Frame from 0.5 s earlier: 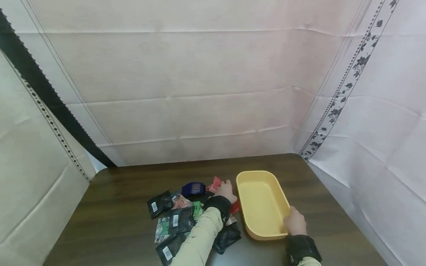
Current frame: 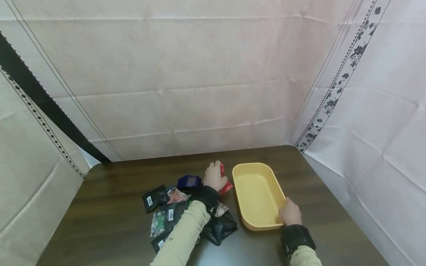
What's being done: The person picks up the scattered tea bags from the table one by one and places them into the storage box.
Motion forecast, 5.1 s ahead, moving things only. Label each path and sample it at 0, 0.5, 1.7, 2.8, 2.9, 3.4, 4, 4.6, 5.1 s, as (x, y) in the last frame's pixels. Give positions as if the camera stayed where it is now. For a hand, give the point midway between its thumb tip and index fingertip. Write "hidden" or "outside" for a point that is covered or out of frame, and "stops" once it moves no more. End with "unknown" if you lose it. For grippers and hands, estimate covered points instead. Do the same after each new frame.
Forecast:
red tea packet: (225, 183) (255, 195) (252, 199) stops
black tea packet with barcode: (155, 198) (155, 198) (155, 198) (174, 179) (185, 178) (237, 181) (261, 214) stops
left hand: (222, 173) (253, 186) (181, 182) (175, 180) (186, 178) (236, 184) (268, 201) (233, 202) (190, 211)
right hand: (284, 204) (283, 205) (285, 216) stops

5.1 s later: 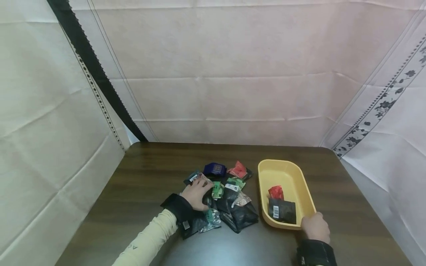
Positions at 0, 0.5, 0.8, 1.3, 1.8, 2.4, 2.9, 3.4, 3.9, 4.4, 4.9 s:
black tea packet with barcode: (207, 199) (207, 200) (210, 201) (213, 194) (263, 195) (287, 221) stops
pink patterned tea packet: (204, 180) (204, 180) (204, 180) (204, 180) (204, 180) (204, 180) (204, 180) (204, 180) (207, 184) (211, 173) (221, 169)
left hand: (212, 196) (209, 198) (208, 199) (212, 196) (260, 192) (298, 205) (262, 190) (208, 175) (207, 181) (210, 174) (221, 169)

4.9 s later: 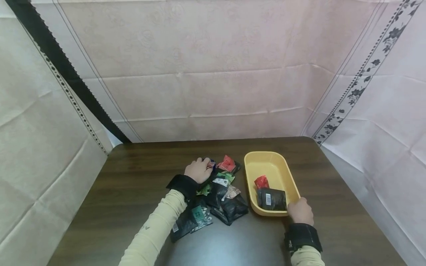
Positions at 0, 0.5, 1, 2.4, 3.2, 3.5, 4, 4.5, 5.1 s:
pink patterned tea packet: (210, 164) (241, 164) (274, 197) (274, 197) (274, 197) (274, 197) (274, 197) hidden hidden
dark tea packet with barcode: (187, 176) (187, 176) (187, 176) (203, 178) (202, 176) (218, 169) (266, 174) (278, 196) (278, 196)
left hand: (210, 165) (240, 165) (282, 193) (205, 177) (200, 174) (214, 167) (257, 175) (275, 195) (230, 179)

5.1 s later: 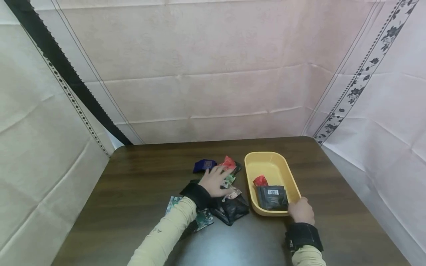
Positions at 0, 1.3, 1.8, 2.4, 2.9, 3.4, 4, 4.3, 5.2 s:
dark blue tea packet: (204, 166) (214, 167) (235, 164) (280, 186) (275, 204) stops
light green tea packet: (201, 191) (201, 191) (201, 191) (201, 191) (201, 191) (201, 191) (202, 183) (206, 176) (271, 182)
left hand: (231, 180) (211, 165) (231, 163) (278, 188) (272, 196) (206, 189) (200, 184) (205, 178) (270, 183)

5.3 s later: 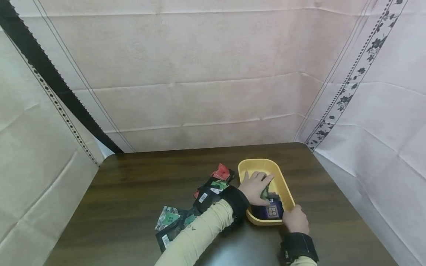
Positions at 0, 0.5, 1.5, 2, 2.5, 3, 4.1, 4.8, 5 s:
black tea packet with barcode: (168, 236) (168, 236) (174, 233) (180, 229) (191, 216) (230, 201) (260, 195) stops
teal patterned tea packet: (168, 218) (168, 218) (168, 218) (168, 218) (168, 218) (168, 218) (168, 218) (168, 218) (171, 226)
left hand: (270, 190) (265, 193) (183, 223) (179, 231) (191, 218) (227, 201) (248, 201) (181, 219) (180, 222)

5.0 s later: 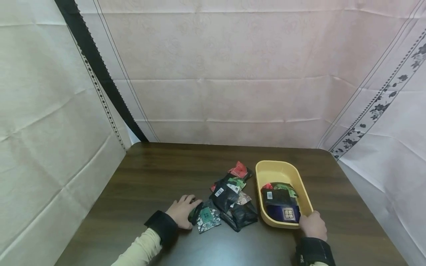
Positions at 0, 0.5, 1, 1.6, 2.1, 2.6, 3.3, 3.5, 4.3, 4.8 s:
teal patterned tea packet: (192, 214) (194, 208) (222, 195) (276, 193) (278, 200) stops
black tea packet with barcode: (224, 197) (224, 197) (224, 197) (224, 197) (224, 197) (224, 197) (224, 197) (231, 202) (237, 185) (279, 186)
left hand: (195, 213) (193, 207) (220, 197) (274, 193) (285, 202) (254, 199) (226, 203) (229, 203) (231, 187) (270, 189)

